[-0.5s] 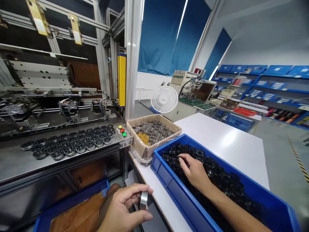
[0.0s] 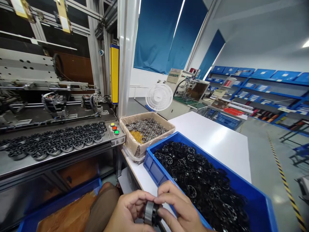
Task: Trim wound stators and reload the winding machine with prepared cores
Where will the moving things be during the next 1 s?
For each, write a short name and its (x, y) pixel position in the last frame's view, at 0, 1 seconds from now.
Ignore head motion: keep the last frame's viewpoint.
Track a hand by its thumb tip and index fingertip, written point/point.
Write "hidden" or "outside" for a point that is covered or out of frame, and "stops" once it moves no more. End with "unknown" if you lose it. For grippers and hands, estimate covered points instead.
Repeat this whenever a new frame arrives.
right hand: (161, 209)/(155, 204) (160, 231)/(155, 204)

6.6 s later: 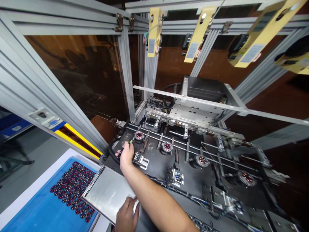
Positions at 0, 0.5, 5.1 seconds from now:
green and black wire cutters: (131, 142) (150, 169) (141, 208)
left hand: (137, 205)/(138, 200) (139, 205)/(138, 198) (140, 221)/(138, 227)
right hand: (125, 139)/(124, 140) (148, 170)/(147, 163) outside/(148, 203)

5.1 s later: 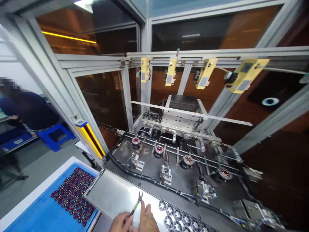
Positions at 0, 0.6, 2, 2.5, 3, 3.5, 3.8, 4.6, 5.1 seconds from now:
red wound stator: (136, 140) (136, 140) hidden (115, 169) (109, 196) hidden hidden hidden (112, 192)
red wound stator: (159, 150) (159, 150) (162, 148) (145, 203) (118, 194) stops
copper wound stator: (188, 160) (188, 160) (188, 160) (188, 160) (188, 160) (188, 160) (190, 163) (197, 166) (193, 192)
left hand: (135, 213)/(133, 221) (122, 158)/(122, 153) unknown
right hand: (134, 231)/(143, 202) (167, 162)/(164, 158) (160, 151)/(160, 153) (142, 208)/(141, 209) (126, 202)/(124, 196) (231, 181)/(229, 177) (230, 180)/(229, 174) (224, 177)/(222, 171) (223, 175)/(221, 170)

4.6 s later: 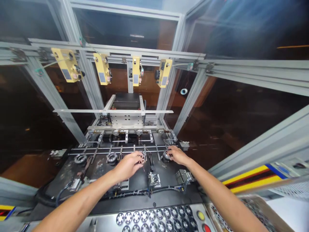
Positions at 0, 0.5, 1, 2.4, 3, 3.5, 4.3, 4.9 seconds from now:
copper wound stator: (142, 159) (128, 196) (96, 210) outside stops
copper wound stator: (168, 154) (169, 153) (168, 151) outside outside stops
black insulated stator core: hidden hidden hidden outside outside outside outside (78, 152)
left hand: (143, 165)/(144, 163) (121, 202)/(114, 203) (92, 222)/(80, 209) outside outside outside outside outside
right hand: (167, 156)/(166, 152) (166, 155)/(165, 151) (166, 151)/(168, 151) outside outside outside outside (75, 157)/(74, 154)

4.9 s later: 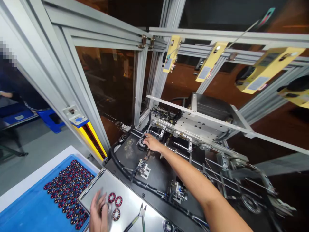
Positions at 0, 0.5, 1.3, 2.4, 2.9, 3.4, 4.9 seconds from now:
black insulated stator core: hidden hidden hidden outside outside (172, 225) (169, 159)
left hand: (104, 201)/(98, 190) (106, 201)/(100, 191) (108, 203)/(100, 190) outside outside outside (149, 230)/(151, 217)
right hand: (141, 142)/(140, 138) (140, 143)/(140, 141) (145, 151)/(142, 143) outside outside (180, 229)/outside (173, 169)/(169, 161)

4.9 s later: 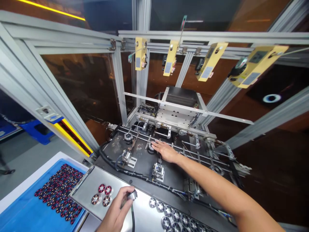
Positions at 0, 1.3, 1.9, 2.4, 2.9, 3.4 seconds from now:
black insulated stator core: (132, 195) outside (187, 156) (184, 158) stops
left hand: (129, 199)/(133, 190) outside/(155, 228) (145, 216)/(154, 211) (148, 220)/(154, 211) outside outside
right hand: (155, 153)/(151, 147) outside (184, 157)/(181, 153) (181, 158)/(178, 153) (179, 159)/(176, 155) (183, 166)/(180, 159)

